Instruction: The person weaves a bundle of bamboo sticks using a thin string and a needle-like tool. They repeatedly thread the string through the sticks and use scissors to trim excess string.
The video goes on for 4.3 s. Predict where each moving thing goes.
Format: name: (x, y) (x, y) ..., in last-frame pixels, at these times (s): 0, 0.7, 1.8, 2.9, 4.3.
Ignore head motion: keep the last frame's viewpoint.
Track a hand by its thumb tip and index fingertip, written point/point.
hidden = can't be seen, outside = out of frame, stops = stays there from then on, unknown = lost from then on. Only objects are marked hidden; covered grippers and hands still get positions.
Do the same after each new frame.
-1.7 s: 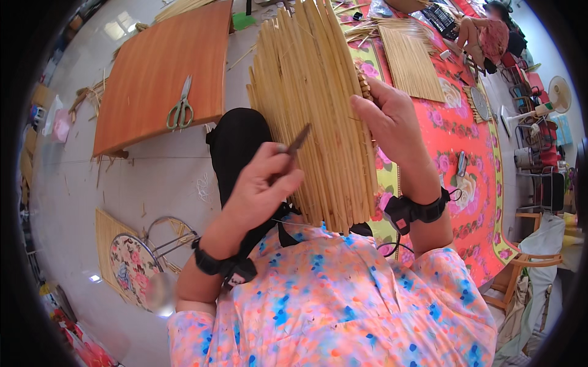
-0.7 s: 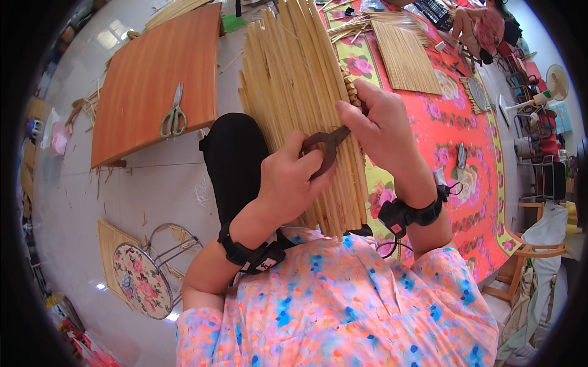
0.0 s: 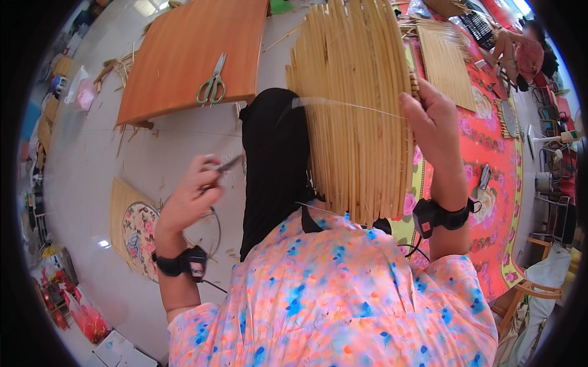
woven bamboo stick panel: (354, 110) (355, 118) (337, 106) (329, 102) (331, 80)
dark brown pliers: (221, 170) hidden (156, 234) stops
needle with thin string: (283, 115) hidden (316, 92) (137, 98) (337, 76)
left hand: (216, 189)/(211, 189) (154, 198)/(145, 195) (312, 109)/(311, 107) (105, 93)/(112, 89) (288, 111)/(282, 126)
right hand: (401, 93)/(410, 105) (399, 95)/(412, 105) (356, 105)/(374, 78) (334, 165)/(350, 111) (330, 155)/(346, 113)

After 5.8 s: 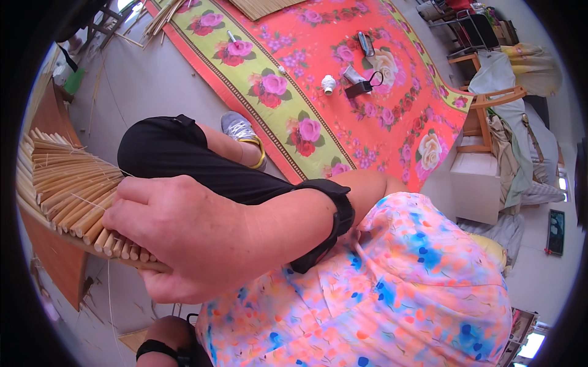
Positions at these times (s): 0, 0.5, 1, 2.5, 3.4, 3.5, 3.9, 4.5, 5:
woven bamboo stick panel: (83, 197) (80, 206) (88, 201) (101, 197) (101, 198) (101, 199) (96, 205) (94, 206) (90, 206)
needle with thin string: hidden hidden (96, 217) (119, 244) (116, 248) (114, 250) (114, 248) (113, 245) (116, 240)
right hand: (151, 263)/(118, 229) (151, 263)/(119, 227) (127, 218)/(120, 197) (109, 193)/(124, 173) (110, 190)/(117, 176) (109, 192)/(117, 177) (104, 198)/(106, 185) (107, 199)/(119, 189) (134, 221)/(118, 191)

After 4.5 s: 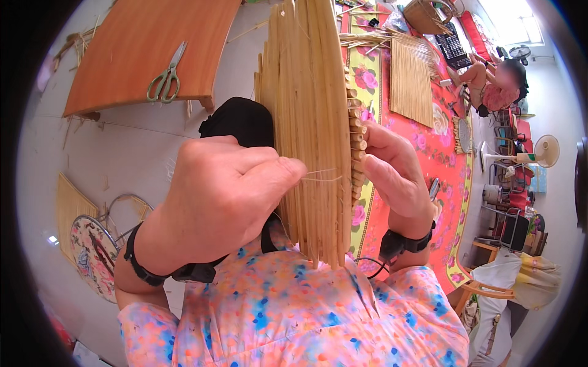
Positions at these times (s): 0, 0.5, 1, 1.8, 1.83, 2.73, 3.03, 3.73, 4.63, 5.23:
woven bamboo stick panel: (312, 128) (317, 128) (310, 112) (312, 106) (311, 106) (313, 107) (309, 102) (312, 107) (309, 112) (307, 111)
needle with thin string: (315, 172) (307, 169) (271, 174) (282, 172) (283, 172) (279, 174) hidden hidden hidden hidden
left hand: (272, 185)/(288, 173) (281, 177)/(293, 169) (247, 185)/(262, 178) (264, 177)/(278, 170) (264, 177)/(277, 170) (261, 175)/(267, 170) (273, 167)/(268, 165) (269, 172)/(267, 165) (292, 145)/(252, 115) (224, 82)/(282, 14)
right hand: (357, 155)/(347, 153) (361, 187)/(341, 151) (322, 222)/(318, 161) (321, 215)/(323, 158) (320, 216)/(321, 159) (311, 239)/(324, 153) (303, 241)/(322, 153) (296, 231)/(319, 154) (287, 235)/(310, 157) (294, 223)/(313, 148)

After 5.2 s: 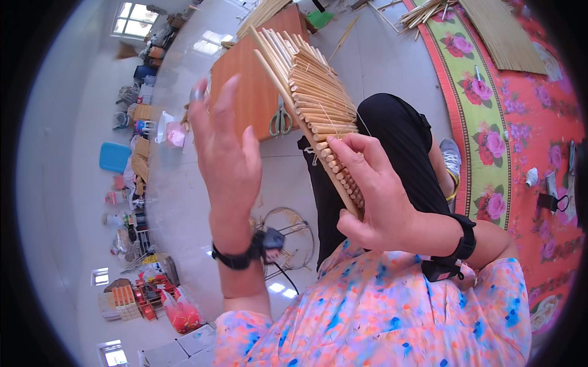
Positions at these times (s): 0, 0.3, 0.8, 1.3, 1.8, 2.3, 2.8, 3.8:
woven bamboo stick panel: (320, 115) (304, 131) (285, 98) (423, 78) (351, 92) (360, 118) (371, 109) (388, 119)
dark brown pliers: (246, 250) (246, 250) (246, 250) (246, 250) (246, 250) (246, 250) (246, 250) (244, 223)
left hand: (259, 124)/(247, 82) (270, 119)/(280, 105) (254, 147)/(241, 137) (387, 138)/(375, 116) (362, 145)/(350, 117) (389, 174)/(376, 136) (366, 185)/(347, 148) (246, 228)/(249, 227)
right hand: (350, 206)/(332, 140) (343, 219)/(313, 163) (354, 203)/(353, 184) (375, 140)/(400, 109) (373, 119)/(383, 95) (366, 96)/(395, 89) (417, 93)/(425, 88) (437, 87)/(438, 88)

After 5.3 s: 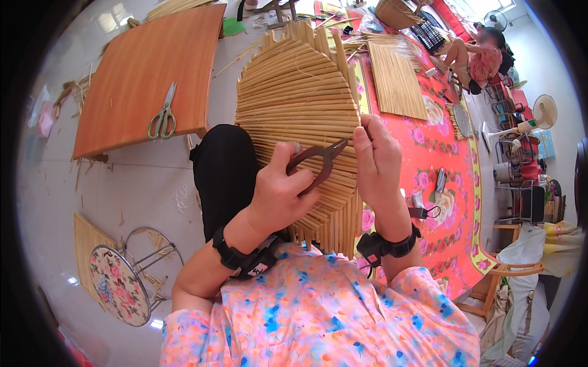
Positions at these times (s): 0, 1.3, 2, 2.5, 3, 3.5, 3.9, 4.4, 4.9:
woven bamboo stick panel: (303, 133) (301, 135) (302, 138) (306, 148) (306, 143) (304, 136) (305, 132) (302, 120) (299, 122)
dark brown pliers: (322, 158) (316, 162) (219, 198) (119, 275) (127, 286) stops
needle with thin string: (345, 145) (325, 155) (262, 183) (277, 177) (293, 171) (314, 152) (328, 139) (354, 123) (315, 111)
left hand: (307, 182)/(303, 181) (303, 187)/(296, 184) (205, 225)/(203, 217) (125, 276)/(120, 279) (290, 173)/(287, 168) (303, 158)/(300, 142) (312, 147)/(311, 145) (306, 138)/(298, 135) (288, 119)/(283, 124)
right hand: (355, 126)/(353, 122) (346, 135)/(346, 126) (359, 118)/(355, 117) (363, 123)/(358, 122) (363, 128)/(357, 121) (346, 132)/(350, 125) (328, 146)/(340, 129) (312, 144)/(326, 139) (316, 139)/(332, 138)

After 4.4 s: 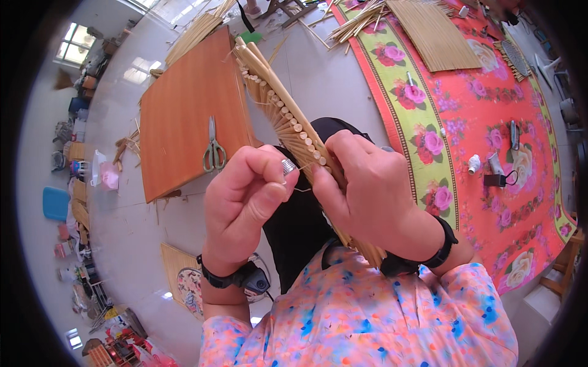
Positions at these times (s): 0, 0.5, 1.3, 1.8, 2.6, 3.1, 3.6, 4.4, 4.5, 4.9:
woven bamboo stick panel: (301, 142) (301, 144) (265, 181) (265, 181) (265, 181) (284, 170) (288, 152) (283, 143) (285, 143) (280, 145)
needle with thin string: (299, 170) (272, 164) (272, 254) (271, 219) (171, 213) (227, 217) (325, 151) (331, 149) (334, 147) (341, 148)
left hand: (280, 184)/(277, 179) (262, 166)/(267, 167) (200, 187)/(179, 143) (282, 242)/(287, 253) (153, 238)/(177, 225) (200, 192)/(208, 185) (322, 169)/(315, 160) (326, 159)/(317, 160) (327, 157)/(318, 159) (336, 154)/(325, 155)
right hand: (319, 165)/(332, 155) (322, 158)/(339, 152) (273, 230)/(270, 230) (281, 206)/(265, 217) (297, 224)/(296, 215) (317, 153)/(322, 138) (349, 142)/(352, 136) (345, 145)/(352, 133) (346, 143)/(354, 132) (344, 151)/(349, 136)

